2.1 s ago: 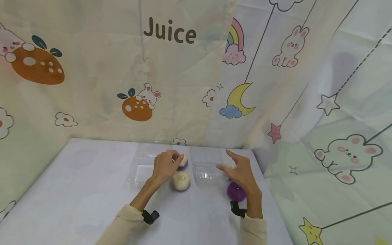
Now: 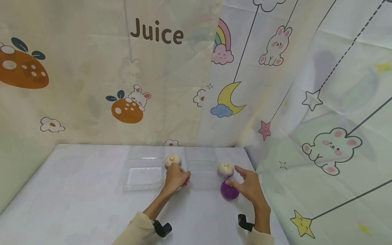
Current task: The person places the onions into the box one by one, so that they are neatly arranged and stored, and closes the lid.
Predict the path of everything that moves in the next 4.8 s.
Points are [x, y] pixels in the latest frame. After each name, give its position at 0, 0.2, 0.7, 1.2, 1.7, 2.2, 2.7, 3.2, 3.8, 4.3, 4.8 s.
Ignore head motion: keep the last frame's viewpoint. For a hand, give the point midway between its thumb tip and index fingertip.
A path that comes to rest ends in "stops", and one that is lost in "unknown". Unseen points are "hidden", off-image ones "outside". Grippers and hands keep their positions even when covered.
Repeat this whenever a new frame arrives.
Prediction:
left hand: [190, 177] [190, 179] [188, 181] [188, 182] [188, 183] [188, 183] [188, 185] stops
right hand: [232, 175] [232, 177] [232, 181] [231, 184] [231, 188] [232, 190] [231, 190] [232, 191] [232, 190] stops

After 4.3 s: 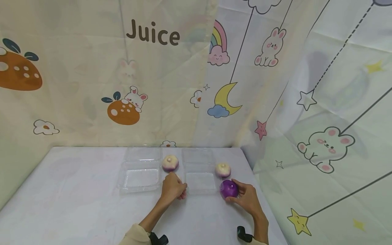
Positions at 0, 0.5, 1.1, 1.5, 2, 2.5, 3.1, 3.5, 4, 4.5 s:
solid purple onion: [229, 189] [230, 189] [233, 189] [233, 187] [233, 185] [232, 184] [228, 181] [225, 180] [221, 177] [217, 178]
right hand: [231, 190] [232, 190] [235, 189] [236, 188] [235, 187] [234, 185] [229, 182] [227, 181] [222, 179] [218, 180]

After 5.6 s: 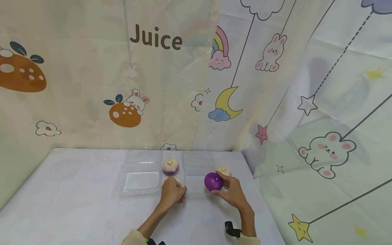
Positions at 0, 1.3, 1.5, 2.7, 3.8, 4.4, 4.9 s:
solid purple onion: [213, 182] [208, 182] [207, 182] [200, 182] [196, 181] stops
right hand: [215, 183] [209, 183] [208, 183] [201, 183] [197, 182] stops

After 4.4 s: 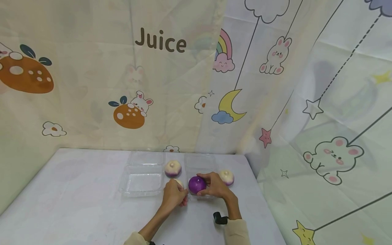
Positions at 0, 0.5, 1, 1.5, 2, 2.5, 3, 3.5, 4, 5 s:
right hand: [198, 186] [197, 186] [197, 186] [197, 186] [198, 186] [200, 185] [202, 184] [204, 182] [205, 180] [208, 179]

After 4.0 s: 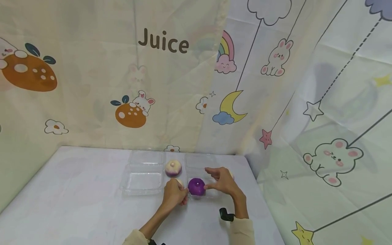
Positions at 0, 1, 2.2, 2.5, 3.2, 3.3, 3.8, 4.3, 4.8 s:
right hand: [206, 180] [208, 179] [215, 176] [218, 174] [224, 174] [224, 174] [228, 174] stops

